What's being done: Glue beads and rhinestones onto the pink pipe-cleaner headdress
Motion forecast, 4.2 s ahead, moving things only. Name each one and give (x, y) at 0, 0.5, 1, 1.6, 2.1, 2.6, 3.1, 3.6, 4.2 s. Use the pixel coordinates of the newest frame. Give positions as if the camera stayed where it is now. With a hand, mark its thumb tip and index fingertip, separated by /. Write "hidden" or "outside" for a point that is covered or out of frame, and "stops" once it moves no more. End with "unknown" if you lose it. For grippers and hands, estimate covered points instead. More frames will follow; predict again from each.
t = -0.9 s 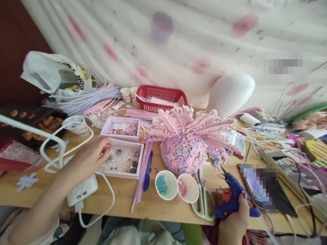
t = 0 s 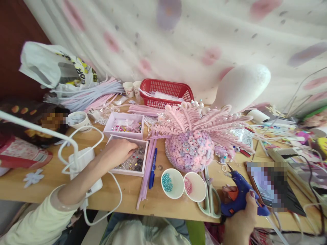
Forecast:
right hand: (244, 190)/(234, 189) (245, 190)/(235, 189) (245, 191)/(233, 189) (246, 191)/(235, 189) (246, 191)/(233, 188) (246, 192)/(234, 190) (245, 193)/(239, 193) (246, 192)/(238, 192) (247, 191)/(233, 189)

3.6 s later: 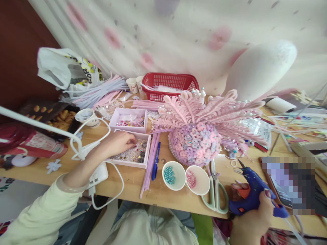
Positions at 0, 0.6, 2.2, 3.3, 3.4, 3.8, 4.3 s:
blue hot glue gun: (257, 189) (256, 188) (248, 195) (211, 176) (211, 177) (196, 161) (195, 158)
left hand: (133, 144)/(134, 146) (137, 142)/(137, 144) (132, 149)/(136, 150) (137, 147)/(139, 152) (137, 147)/(138, 151) (132, 147)/(136, 150) (135, 148)/(140, 151)
right hand: (258, 190)/(249, 189) (259, 188)/(244, 185) (225, 189)/(226, 189) (203, 175)/(208, 178) (202, 175)/(207, 178) (191, 161)/(198, 170) (191, 159)/(198, 169)

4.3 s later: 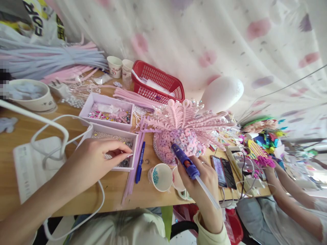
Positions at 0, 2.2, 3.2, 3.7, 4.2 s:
blue hot glue gun: (184, 161) (225, 183) (220, 181) (217, 180) (217, 180)
left hand: (127, 151)/(131, 154) (167, 161)/(165, 144) (167, 164)/(168, 145) stops
right hand: (181, 162)/(186, 171) (219, 179)/(211, 181) (217, 177)/(209, 182) (214, 178)/(206, 180) (213, 177)/(206, 180)

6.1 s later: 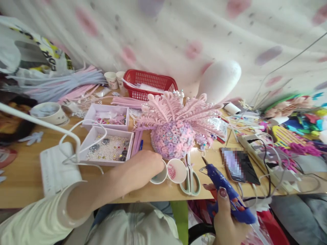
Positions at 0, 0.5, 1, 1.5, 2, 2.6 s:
blue hot glue gun: (224, 189) (228, 184) (218, 148) (168, 122) (166, 120) (172, 118)
right hand: (216, 184)/(212, 187) (223, 180)/(214, 184) (204, 145)/(205, 155) (160, 124)/(175, 133) (158, 123)/(173, 131) (160, 120)/(176, 133)

